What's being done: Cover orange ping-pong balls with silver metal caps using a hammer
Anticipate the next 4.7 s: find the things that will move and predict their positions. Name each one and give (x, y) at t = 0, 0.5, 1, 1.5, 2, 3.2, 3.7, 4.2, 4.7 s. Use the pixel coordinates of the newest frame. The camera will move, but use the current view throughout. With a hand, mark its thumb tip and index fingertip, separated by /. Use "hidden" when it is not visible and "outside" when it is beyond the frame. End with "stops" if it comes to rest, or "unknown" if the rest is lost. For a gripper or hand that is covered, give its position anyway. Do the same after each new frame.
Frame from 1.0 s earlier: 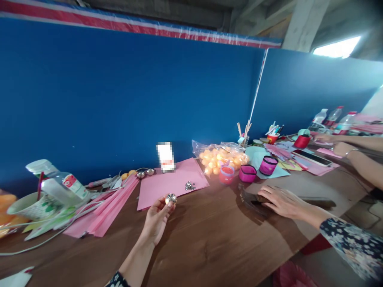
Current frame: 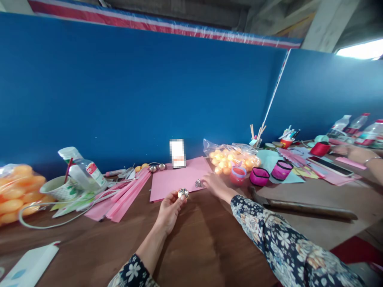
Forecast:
orange ping-pong ball with silver caps: (183, 195) (183, 194) (182, 193) (181, 192) (182, 192) (175, 190) (180, 192) (184, 193) (185, 194)
left hand: (184, 196)/(181, 192) (184, 196)/(181, 191) (182, 195)/(181, 190) (181, 194)/(179, 186) (180, 193)/(178, 184) (172, 190)/(179, 187) (180, 193)/(178, 187) (184, 195)/(182, 187) (186, 198)/(183, 187)
right hand: (204, 183)/(202, 184) (205, 182)/(205, 185) (207, 180)/(206, 184) (203, 183)/(200, 183) (194, 194)/(191, 193) (195, 191)/(192, 192) (193, 192)/(191, 194) stops

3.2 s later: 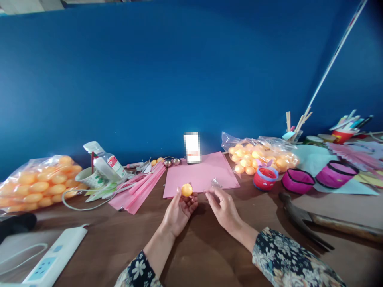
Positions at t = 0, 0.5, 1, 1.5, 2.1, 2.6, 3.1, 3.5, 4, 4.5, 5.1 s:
orange ping-pong ball with silver caps: (187, 190) (192, 193) (197, 194) stops
left hand: (184, 189)/(192, 186) (192, 194)/(191, 186) (196, 197)/(195, 186) (199, 200)/(196, 187) stops
right hand: (209, 194)/(206, 194) (207, 195)/(205, 197) (204, 196)/(204, 199) stops

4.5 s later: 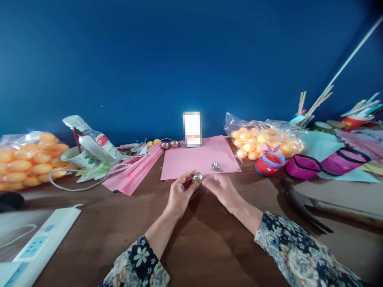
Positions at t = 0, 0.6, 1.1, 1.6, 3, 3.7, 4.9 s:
right hand: (203, 181)/(202, 183) (203, 181)/(203, 184) (202, 181)/(203, 182) (203, 181)/(205, 177) (203, 185)/(201, 176) (202, 188)/(199, 178) (203, 184)/(200, 176)

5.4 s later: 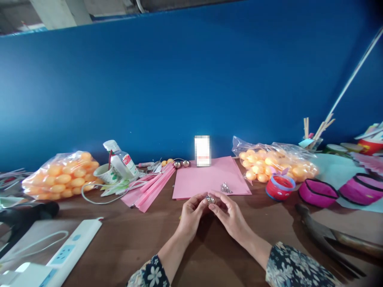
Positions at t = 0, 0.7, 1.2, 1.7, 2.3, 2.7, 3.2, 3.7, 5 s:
right hand: (212, 204)/(210, 193) (213, 205)/(208, 197) (212, 203)/(210, 195) (211, 204)/(210, 194) (210, 206)/(210, 193) (210, 204)/(209, 200) stops

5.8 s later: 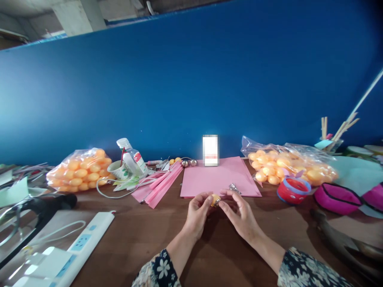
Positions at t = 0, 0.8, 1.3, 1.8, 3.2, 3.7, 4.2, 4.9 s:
left hand: (211, 197)/(213, 194) (220, 205)/(219, 196) (217, 200)/(220, 194) (213, 197)/(219, 196) (212, 197)/(217, 192) (209, 197)/(216, 191) (213, 199)/(213, 188) (213, 199)/(214, 188)

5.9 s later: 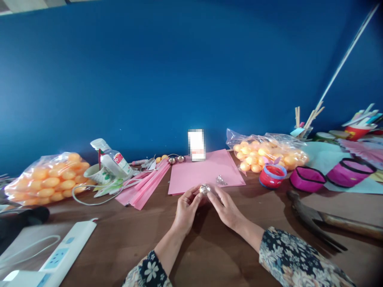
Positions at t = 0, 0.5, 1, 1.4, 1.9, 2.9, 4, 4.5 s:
orange ping-pong ball with silver caps: (204, 190) (204, 191) (203, 192) (203, 193) (202, 194) (203, 193) (202, 195) (201, 197)
left hand: (201, 194)/(201, 185) (200, 194)/(200, 186) (200, 193)/(199, 189) (199, 192)/(197, 191) (199, 192)/(200, 191) (201, 193)/(201, 190) (199, 193)/(199, 192) (200, 193)/(199, 193)
right hand: (210, 193)/(204, 183) (209, 194)/(204, 184) (209, 196)/(203, 184) (208, 196)/(202, 185) (208, 197)/(202, 186) (207, 199)/(202, 186) (207, 203)/(201, 188) (207, 204)/(200, 189)

